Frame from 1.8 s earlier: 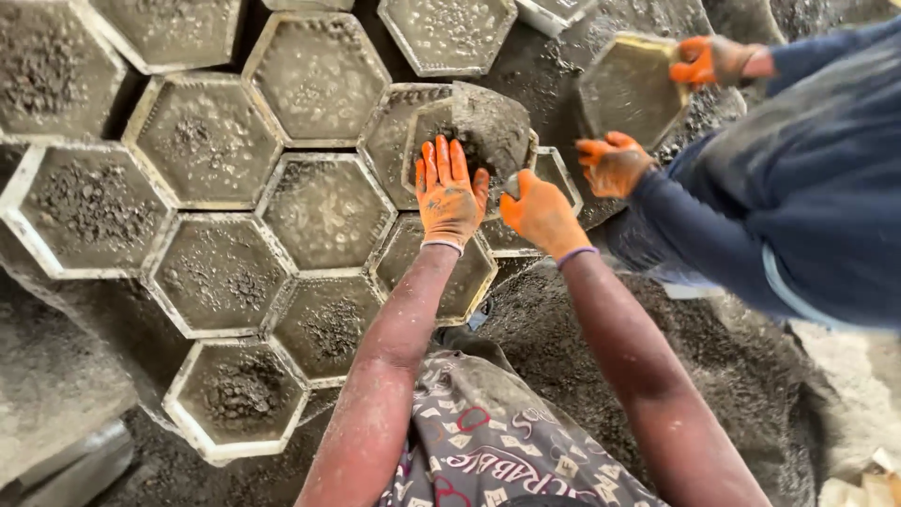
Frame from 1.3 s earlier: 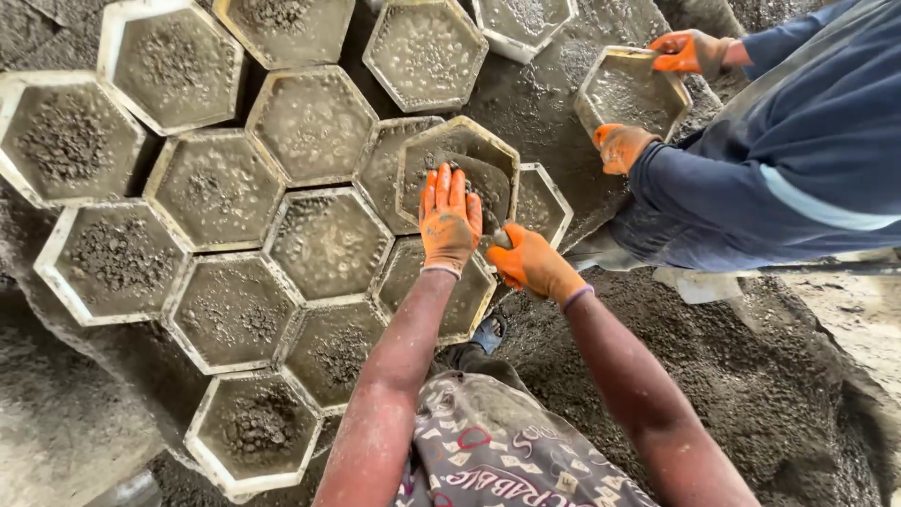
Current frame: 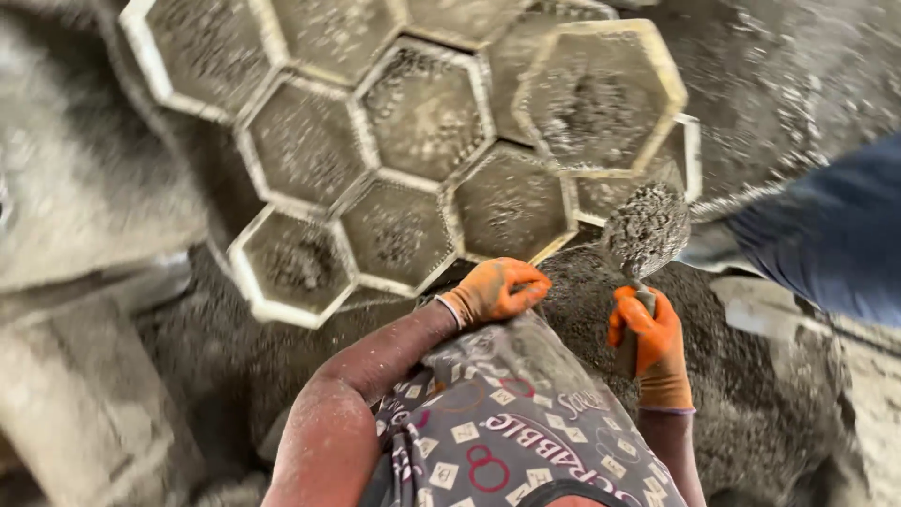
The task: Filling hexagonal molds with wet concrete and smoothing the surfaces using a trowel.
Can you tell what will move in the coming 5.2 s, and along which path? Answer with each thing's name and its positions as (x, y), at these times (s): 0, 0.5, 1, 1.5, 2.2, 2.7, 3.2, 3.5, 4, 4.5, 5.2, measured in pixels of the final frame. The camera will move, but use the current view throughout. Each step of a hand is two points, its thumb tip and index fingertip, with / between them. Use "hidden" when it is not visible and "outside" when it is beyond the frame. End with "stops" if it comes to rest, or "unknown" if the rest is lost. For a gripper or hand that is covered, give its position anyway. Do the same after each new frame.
metal trowel: (643, 246) (512, 164) (460, 111) (452, 91) (449, 158) outside (410, 78) (439, 151) (441, 149) (631, 205) (632, 220)
left hand: (541, 294)/(545, 286) (450, 269)/(453, 251) (421, 117)/(383, 89) (449, 100)/(414, 73) (436, 133)/(418, 105) (321, 205)/(305, 187) (333, 197)/(327, 181) (326, 166)/(322, 150) (353, 177)/(349, 161) (381, 183)/(376, 168) (412, 253)/(394, 254)
right hand: (626, 301)/(620, 295) (517, 232)/(514, 227) (460, 161)/(472, 165) (450, 153)/(464, 157) (451, 200)/(454, 202) outside/(357, 26) (416, 139)/(428, 145) (446, 197)/(455, 210) (451, 199)/(472, 207) (581, 246)/(585, 253) (575, 236)/(581, 240)

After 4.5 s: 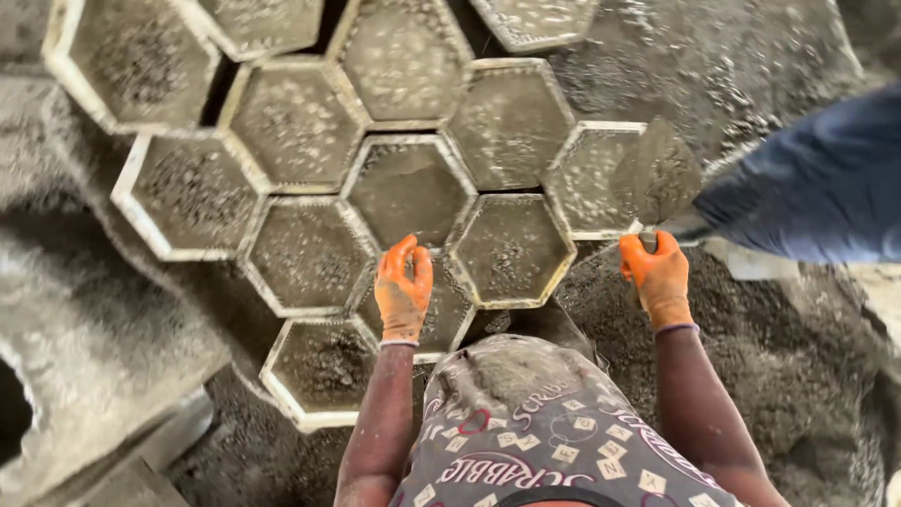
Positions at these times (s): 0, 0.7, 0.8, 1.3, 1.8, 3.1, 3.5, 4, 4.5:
metal trowel: (657, 183) (657, 193) (655, 190) (686, 74) outside (672, 204) (604, 169) outside (628, 124)
white hexagonal mold: (598, 179) (598, 179) (598, 179) (654, 97) (727, 4) outside outside outside hidden
yellowish-rimmed hexagonal mold: (511, 249) (511, 249) (511, 249) (511, 249) (478, 243) (745, 25) outside stops
grey-rimmed hexagonal mold: (507, 124) (507, 124) (507, 124) (507, 124) (507, 124) (507, 124) (507, 67) (513, 50) (590, 39)
left hand: (424, 252)/(414, 241) (471, 302)/(453, 308) (466, 295)/(450, 310) (517, 249)/(505, 260) (475, 301)/(478, 311) (654, 90)/(638, 98) (477, 147)/(479, 165) (494, 129)/(489, 148) (582, 120)/(579, 144)
right hand: (626, 237)/(631, 241) (612, 228)/(617, 228) (611, 225)/(613, 226) (664, 137)/(676, 143) (718, 10)/(742, 1) (663, 247)/(668, 236) (619, 220)/(615, 214) outside (618, 175)/(611, 172)

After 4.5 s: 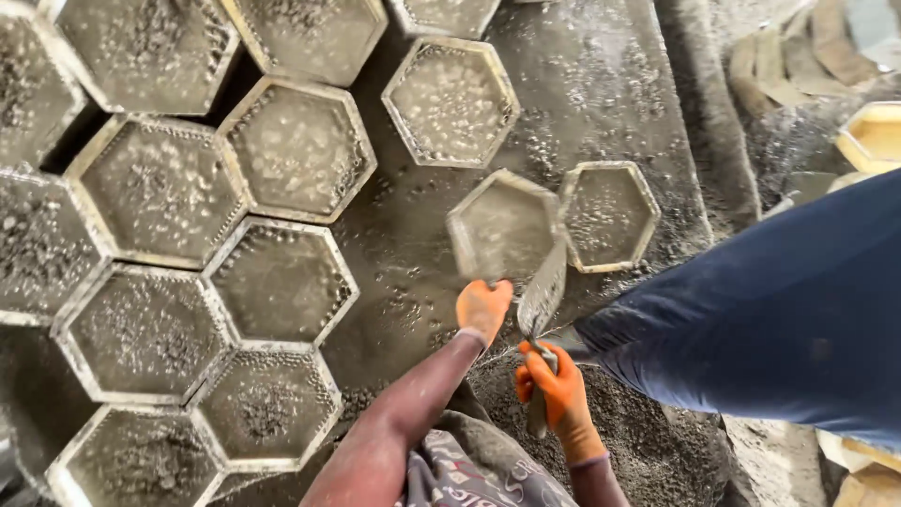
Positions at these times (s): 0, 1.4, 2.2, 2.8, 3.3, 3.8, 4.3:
metal trowel: (542, 303) (507, 309) (503, 308) (521, 312) (521, 292) (490, 303) (470, 281)
grey-rimmed hexagonal mold: (505, 230) (528, 201) stops
yellow hexagonal mold: (303, 21) (303, 21) outside (357, 29) (392, 148) (263, 295) (335, 85)
left hand: (502, 283)/(499, 303) (679, 137)/(695, 94) (349, 30)/(339, 17) (367, 76)/(366, 72) (329, 185)/(330, 182) (209, 327)/(211, 327) (254, 363)/(246, 356)
right hand: (532, 356)/(526, 346) (514, 361)/(510, 355) (517, 360)/(515, 353) (532, 360)/(528, 354) (531, 353)/(529, 347) (517, 362)/(512, 347) (491, 335)/(494, 332)

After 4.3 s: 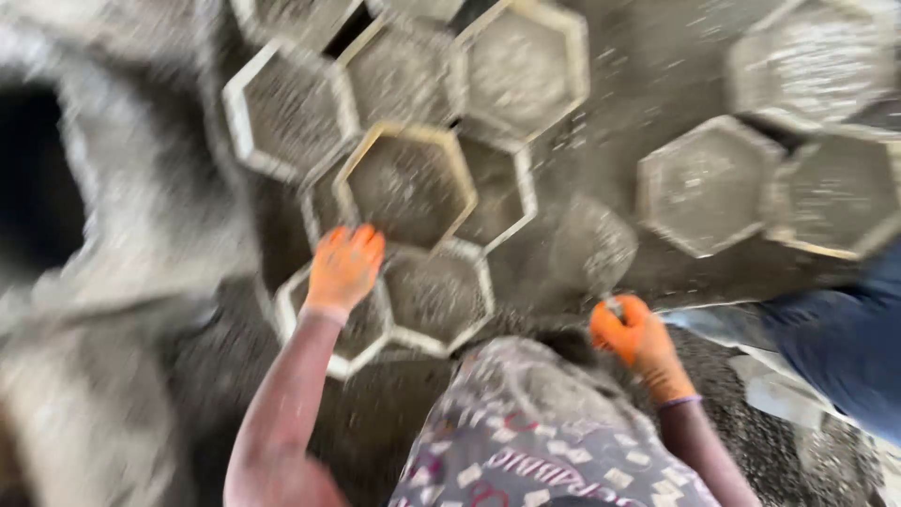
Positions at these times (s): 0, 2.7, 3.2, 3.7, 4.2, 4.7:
metal trowel: (595, 253) hidden (661, 346) (648, 394) (625, 461) outside
left hand: (382, 256)/(378, 248) outside outside (736, 36)/outside (662, 374)/(665, 363) (523, 368)/(518, 352)

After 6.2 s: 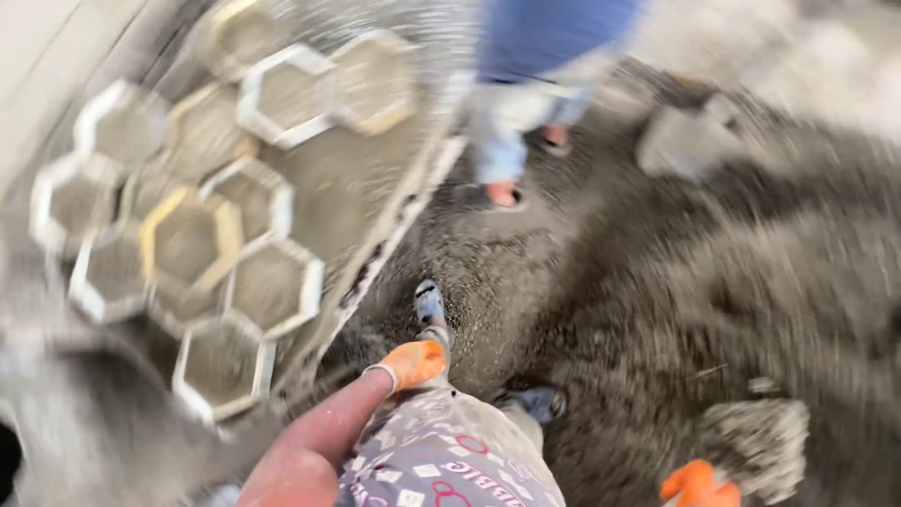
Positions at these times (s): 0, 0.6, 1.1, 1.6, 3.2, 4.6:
metal trowel: (753, 448) (356, 181) (265, 77) (375, 151) (762, 479) (314, 255)
left hand: (443, 367)/(438, 365) (350, 323)/(357, 312) (326, 319)/(331, 307) (365, 296)/(377, 289) unknown
right hand: (697, 466)/(688, 479) (362, 238)/(372, 248) (282, 96)/(292, 88) (383, 207)/(396, 204) (715, 480)/(715, 484) (336, 299)/(347, 303)

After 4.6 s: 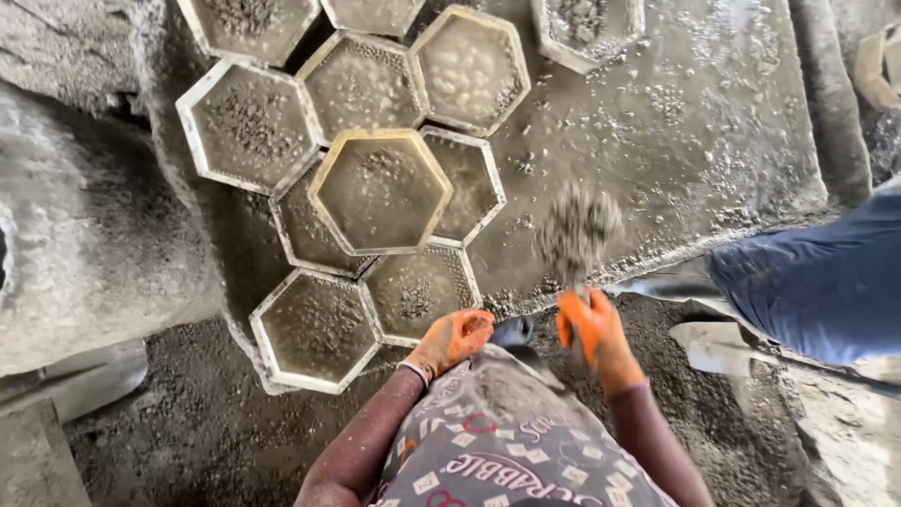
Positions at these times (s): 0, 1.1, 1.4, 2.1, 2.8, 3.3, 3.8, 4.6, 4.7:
metal trowel: (579, 239) (557, 247) (561, 307) (554, 269) (592, 162) (585, 188) (628, 217) (672, 224) (666, 261)
pale yellow hexagonal mold: (588, 21) (588, 21) (588, 21) (559, 6) (556, 100) (571, 105) stops
left hand: (487, 329)/(490, 318) (536, 279)/(536, 280) (809, 230)/(856, 175) (543, 59)/(527, 87) (535, 152)/(536, 171) (512, 269)/(511, 283) (506, 272)/(506, 283) (513, 279)/(510, 290) (512, 280)/(511, 290)
right hand: (563, 295)/(565, 305) (553, 300)/(553, 307) (552, 310)/(551, 318) (548, 318)/(545, 324) (584, 213)/(584, 224) (578, 242)/(576, 249) (614, 271)/(608, 280) (651, 275)/(640, 277) (652, 310)/(638, 306)

